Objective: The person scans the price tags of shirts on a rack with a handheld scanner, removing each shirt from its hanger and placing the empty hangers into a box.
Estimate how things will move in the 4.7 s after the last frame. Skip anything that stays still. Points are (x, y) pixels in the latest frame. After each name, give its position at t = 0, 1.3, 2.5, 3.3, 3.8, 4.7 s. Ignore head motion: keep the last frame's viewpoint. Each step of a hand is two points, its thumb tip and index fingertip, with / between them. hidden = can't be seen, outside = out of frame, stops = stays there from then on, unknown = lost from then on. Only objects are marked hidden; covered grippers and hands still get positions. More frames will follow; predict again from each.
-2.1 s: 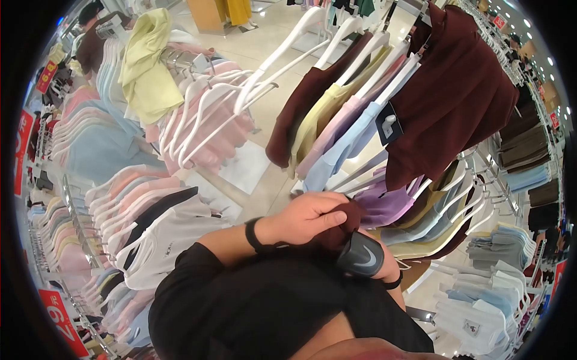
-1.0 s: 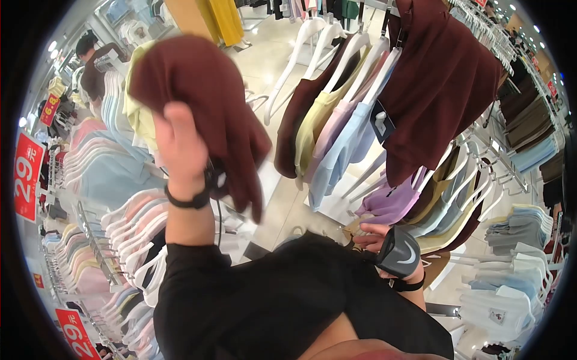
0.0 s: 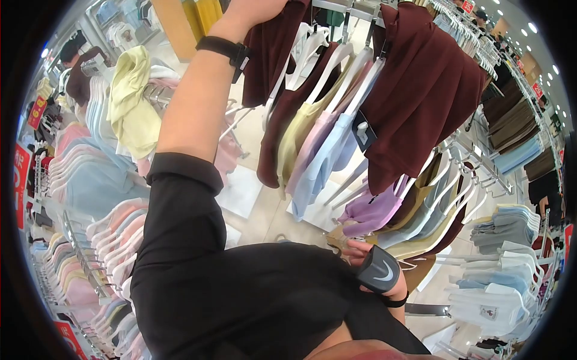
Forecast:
black handheld barcode scanner: (378, 270) (380, 254) stops
maroon sleeveless top: (269, 49) (226, 64) (264, 47) (259, 42) (264, 44) (258, 39)
left hand: outside outside outside outside outside (271, 143)/(266, 133)
right hand: (357, 291)/(354, 244) (361, 276)/(359, 233) (356, 273)/(353, 230) (362, 275)/(359, 238) (359, 275)/(359, 247) (362, 273)/(360, 249)

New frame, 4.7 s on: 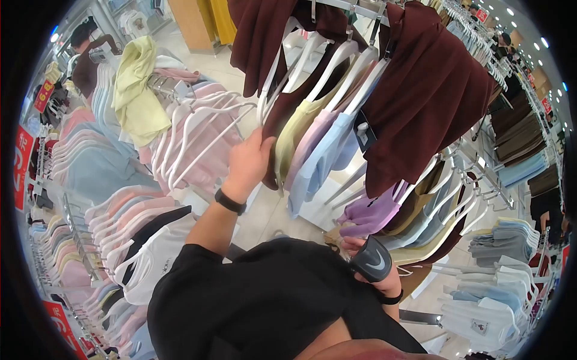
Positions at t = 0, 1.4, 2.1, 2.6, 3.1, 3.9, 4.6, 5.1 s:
black handheld barcode scanner: (371, 259) (360, 260) (363, 273) (407, 264) (394, 270) (395, 287) (394, 266) (442, 268)
maroon sleeveless top: (279, 121) (271, 236) (333, 242) (342, 235) (239, 98) (317, 77) (331, 92) (331, 92)
left hand: (269, 139)/(265, 128) (285, 211)/(281, 217) (323, 249)/(338, 225) (321, 262)/(344, 235) outside outside (377, 191)/(391, 168) (351, 251)/(351, 250)
right hand: (352, 278)/(352, 252) (342, 279)/(339, 245) (349, 291)/(349, 255) (383, 290)/(380, 248) (370, 294)/(366, 264) (370, 303)/(371, 271) (386, 281)/(391, 266) (430, 271)/(448, 260)

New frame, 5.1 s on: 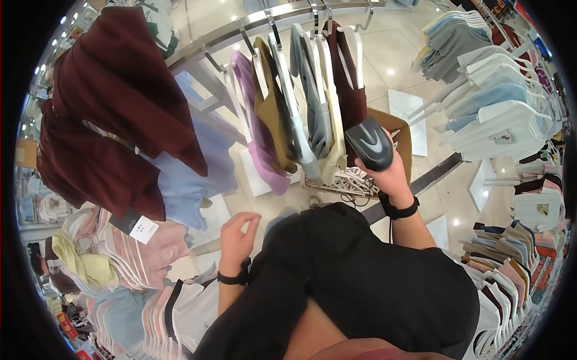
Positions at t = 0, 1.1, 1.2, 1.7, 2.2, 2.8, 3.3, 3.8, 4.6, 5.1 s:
black handheld barcode scanner: (370, 145) (374, 160) (379, 162) (401, 165) (401, 159) (407, 155) (402, 163) (405, 161) (441, 178) (479, 168)
maroon sleeveless top: (350, 94) (356, 115) (358, 112) (377, 128) (379, 125) (380, 136) (377, 128) (376, 142) (407, 185) (424, 170)
left hand: (257, 219)/(257, 217) (273, 223)/(274, 221) (286, 218)/(286, 215) (388, 119)/(369, 101) (396, 127)/(387, 124) (385, 145)/(371, 131) (395, 140)/(384, 145) (381, 146)/(373, 153) (411, 208)/(408, 174) (435, 202)/(441, 176)
right hand: (355, 162)/(370, 128) (361, 173)/(371, 160) (366, 175)/(375, 161) (394, 182)/(396, 158) (397, 177)/(397, 153) (400, 172)/(400, 158) (396, 181)/(395, 166) (397, 179)/(396, 165) (431, 201)/(427, 166) (467, 180)/(461, 159)

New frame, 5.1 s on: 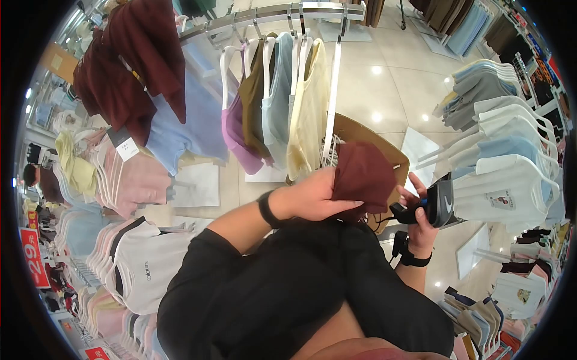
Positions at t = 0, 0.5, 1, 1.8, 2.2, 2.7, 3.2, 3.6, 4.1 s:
black handheld barcode scanner: (438, 202) (425, 209) (421, 207) (355, 182) (333, 168) (331, 169) (326, 179) (330, 184) (325, 185)
maroon sleeveless top: (362, 178) (380, 75) (343, 46) (334, 52) stops
pale yellow sleeveless top: (309, 117) (309, 117) (309, 117) (303, 120) (311, 124) (314, 132) (317, 136) (318, 142) (317, 149)
left hand: (356, 210)/(372, 185) (400, 43)/(404, 12) outside (306, 136)/(290, 138) (315, 151)/(306, 156) (324, 183)/(327, 173) (324, 193)/(322, 189) (308, 176)/(301, 172) (318, 136)/(313, 132)
right hand: (417, 209)/(419, 186) (403, 217)/(409, 192) (398, 214)/(407, 192) (341, 202)/(344, 180) (321, 193)/(328, 153) (318, 194)/(323, 169) (320, 199)/(325, 178) (326, 203)/(327, 182) (325, 198)/(324, 177)

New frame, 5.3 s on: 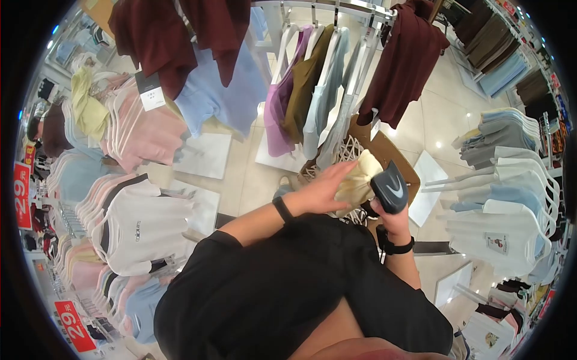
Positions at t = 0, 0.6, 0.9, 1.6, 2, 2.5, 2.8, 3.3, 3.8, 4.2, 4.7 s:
black handheld barcode scanner: (390, 187) (438, 213) (423, 222) (406, 204) (370, 197) (357, 192) (334, 182) (309, 177) (296, 174) (337, 147) (341, 185)
pale yellow sleeveless top: (359, 178) (367, 141) (372, 71) (364, 60) stops
purple sleeveless top: (279, 112) (279, 112) (279, 112) (279, 112) (284, 115) (276, 97) (275, 105) (266, 130) (259, 152) (292, 153) (237, 43)
left hand: (346, 202)/(356, 165) (369, 167)/(388, 140) outside (298, 62)/(289, 52) (284, 100)/(272, 84) (273, 118)/(254, 114) (265, 122)/(259, 118) (272, 135)/(277, 132) (253, 155)/(266, 125) (260, 180)/(281, 148) outside
right hand: (369, 204)/(378, 183) (416, 230)/(415, 199) (400, 237)/(403, 207) (382, 218)/(386, 192) (356, 219)/(353, 195) (338, 214)/(337, 190) (314, 204)/(316, 178) (286, 199)/(295, 164) (275, 200)/(284, 153) (301, 177)/(319, 127) (311, 206)/(315, 168)

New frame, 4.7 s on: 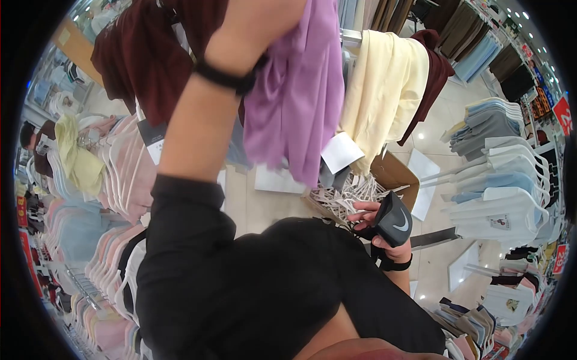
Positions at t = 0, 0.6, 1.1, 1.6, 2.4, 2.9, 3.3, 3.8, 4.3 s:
black handheld barcode scanner: (393, 220) (388, 222) (385, 222) (389, 220) (368, 207) (397, 216) (409, 221) (408, 221) (413, 224)
purple sleeveless top: (296, 99) (303, 87) (287, 93) (300, 98) (301, 84) stops
left hand: outside (317, 56)/(338, 36) (311, 44)/(324, 22) (315, 66)/(327, 38) (310, 207)/(301, 187) (343, 166)/(342, 155) (348, 176)/(353, 170) (353, 185)/(356, 174) (354, 185)/(357, 173)
right hand: (372, 242)/(366, 208) (368, 244)/(365, 212) (367, 243)/(363, 214) (372, 241)/(368, 217) (369, 229)/(366, 212) (392, 236)/(392, 219) (403, 239)/(404, 223) (402, 241)/(402, 231) (406, 243)/(406, 234)

